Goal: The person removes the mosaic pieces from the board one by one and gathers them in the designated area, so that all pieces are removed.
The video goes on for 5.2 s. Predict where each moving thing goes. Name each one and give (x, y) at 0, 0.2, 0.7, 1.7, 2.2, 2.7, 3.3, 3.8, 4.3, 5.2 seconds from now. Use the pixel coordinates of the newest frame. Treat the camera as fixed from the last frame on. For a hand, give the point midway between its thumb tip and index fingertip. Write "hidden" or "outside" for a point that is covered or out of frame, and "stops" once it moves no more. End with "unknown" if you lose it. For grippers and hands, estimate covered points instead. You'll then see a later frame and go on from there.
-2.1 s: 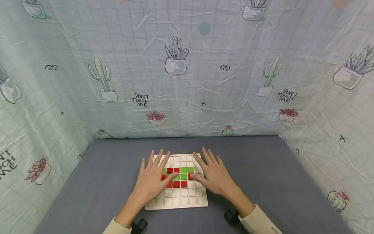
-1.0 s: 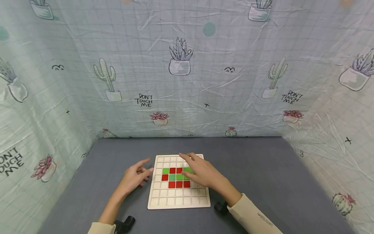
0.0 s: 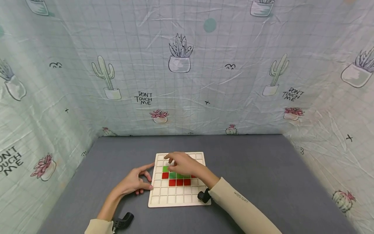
green square mosaic tile: (166, 169) (166, 169) (165, 169) (166, 169) (165, 168) (172, 163) (189, 158) (202, 154) (210, 154) (213, 154)
right hand: (164, 165) (162, 167) (164, 169) (164, 169) (164, 166) (170, 162) (188, 157) (201, 152) (210, 152) (212, 155)

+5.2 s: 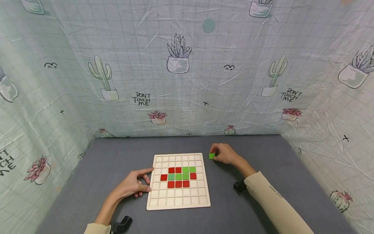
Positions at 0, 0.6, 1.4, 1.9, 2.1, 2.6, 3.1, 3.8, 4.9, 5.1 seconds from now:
right hand: (211, 157) (210, 156) (210, 156) (205, 153) (197, 154) (171, 164) (162, 174) (161, 179) stops

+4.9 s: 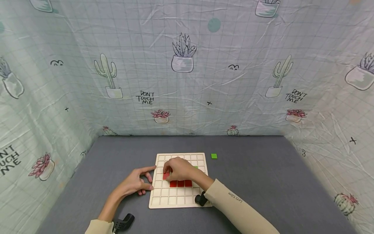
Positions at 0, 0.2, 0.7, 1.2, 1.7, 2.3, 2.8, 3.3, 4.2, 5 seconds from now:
red square mosaic tile: (166, 175) (166, 176) (173, 169) (192, 159) (210, 152) (222, 154) (223, 155) (223, 155) (223, 155) hidden
right hand: (164, 178) (164, 178) (171, 171) (190, 160) (209, 154) (221, 155) (222, 156) (222, 156) (222, 156) (217, 154)

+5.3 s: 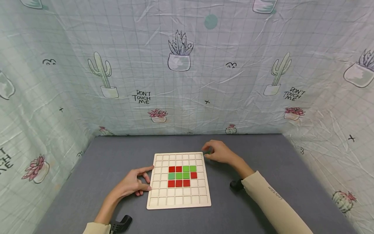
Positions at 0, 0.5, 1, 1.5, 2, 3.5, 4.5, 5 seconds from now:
red square mosaic tile: (172, 169) (172, 169) (172, 169) (171, 170) (172, 169) (173, 168) (206, 153) (222, 150)
right hand: (203, 154) (181, 161) (170, 168) (168, 171) (169, 171) (170, 166) (205, 150) (222, 148)

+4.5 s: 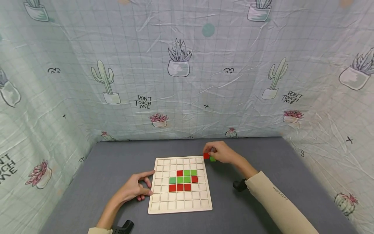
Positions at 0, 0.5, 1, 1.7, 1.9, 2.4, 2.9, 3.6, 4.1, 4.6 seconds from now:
red square mosaic tile: (206, 156) (222, 153) (231, 154) (232, 158) stops
right hand: (205, 154) (222, 151) (231, 151) (232, 156) (232, 157) (230, 159) (230, 159) (230, 159) (223, 158) (196, 162)

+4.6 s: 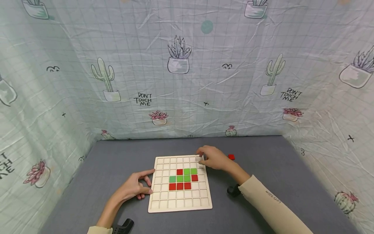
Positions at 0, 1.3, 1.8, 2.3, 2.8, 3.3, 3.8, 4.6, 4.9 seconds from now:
mint green square mosaic tile: (172, 179) (172, 179) (173, 179) (173, 179) (173, 178) (172, 178) (173, 178) (184, 167) (195, 161)
right hand: (196, 160) (171, 179) (171, 179) (170, 180) (171, 180) (171, 179) (171, 177) (183, 166) (193, 159)

